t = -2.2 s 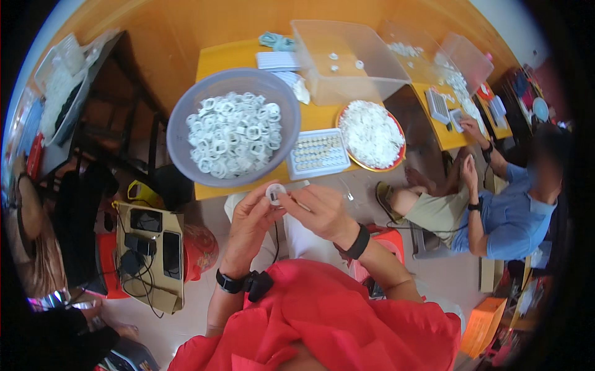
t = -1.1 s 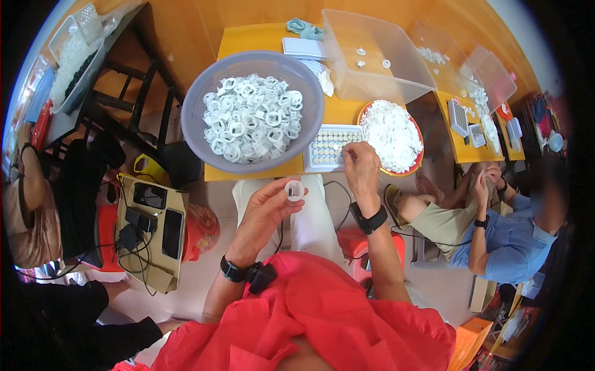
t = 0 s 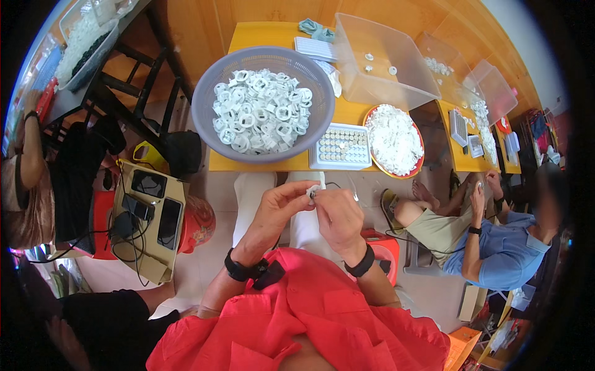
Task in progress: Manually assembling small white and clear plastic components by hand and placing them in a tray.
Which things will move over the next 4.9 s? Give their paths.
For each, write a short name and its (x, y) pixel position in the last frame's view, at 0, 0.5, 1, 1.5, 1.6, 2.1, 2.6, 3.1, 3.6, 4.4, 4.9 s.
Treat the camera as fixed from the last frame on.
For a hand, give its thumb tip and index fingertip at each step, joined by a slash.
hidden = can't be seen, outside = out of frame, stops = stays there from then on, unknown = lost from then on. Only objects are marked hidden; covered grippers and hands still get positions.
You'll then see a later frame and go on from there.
round white plastic housing: (313, 194) (315, 197) (317, 196) (320, 200) (321, 200) (323, 197) (321, 198) (322, 204) (313, 196) (317, 195) (319, 198)
left hand: (307, 197)/(316, 184) (310, 199)/(320, 187) (310, 196)/(321, 186) (313, 201)/(323, 190) (314, 201)/(324, 191) (315, 196)/(325, 187) (317, 200)/(325, 189) (315, 204)/(325, 196) (303, 195)/(314, 187) (308, 196)/(318, 187) (314, 202)/(320, 190)
right hand: (320, 203)/(319, 198) (325, 199)/(327, 195) (324, 200)/(328, 195) (329, 203)/(330, 197) (330, 203)/(331, 198) (332, 202)/(336, 198) (328, 201)/(330, 197) (335, 197)/(340, 191) (344, 157)/(345, 156) (329, 198)/(334, 193) (329, 202)/(331, 201)

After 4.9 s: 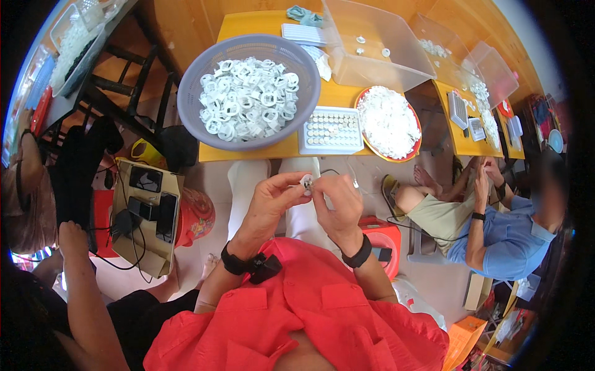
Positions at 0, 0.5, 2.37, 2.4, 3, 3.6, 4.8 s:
round white plastic housing: (307, 184) (307, 187) (318, 192) (319, 192) (317, 193) (309, 190) (310, 193)
small silver button battery: (309, 185) hidden (321, 192) (322, 191) hidden hidden hidden
left hand: (302, 188)/(309, 175) (303, 191)/(309, 179) (311, 193)/(322, 186) (312, 191)/(323, 185) (310, 191)/(319, 185) (302, 187)/(310, 182) (303, 193)/(312, 186)
right hand: (318, 187)/(319, 186) (316, 190)/(316, 187) (324, 189)/(327, 183) (325, 189)/(328, 183) (348, 175)/(348, 169) (390, 151)/(395, 142) (368, 168)/(365, 164)

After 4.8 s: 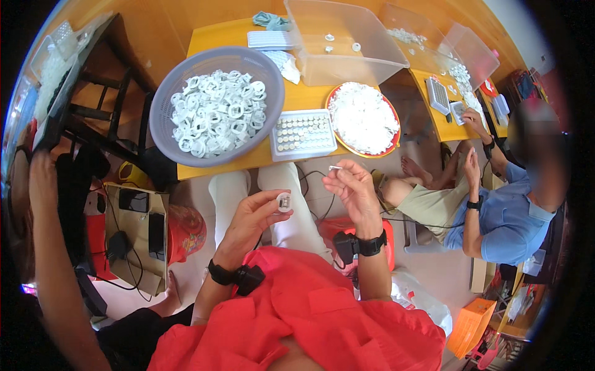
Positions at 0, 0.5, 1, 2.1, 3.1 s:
small white plastic cover: (335, 169) (316, 184) (289, 202) (295, 198) (288, 196)
left hand: (277, 202)/(287, 193) (276, 202)/(286, 194) (279, 203)/(289, 193) (290, 200)/(295, 192) (282, 196)/(284, 187)
right hand: (342, 169)/(339, 165) (319, 187)/(317, 176) (295, 205)/(296, 198) (298, 202)/(302, 196) (293, 196)/(294, 190)

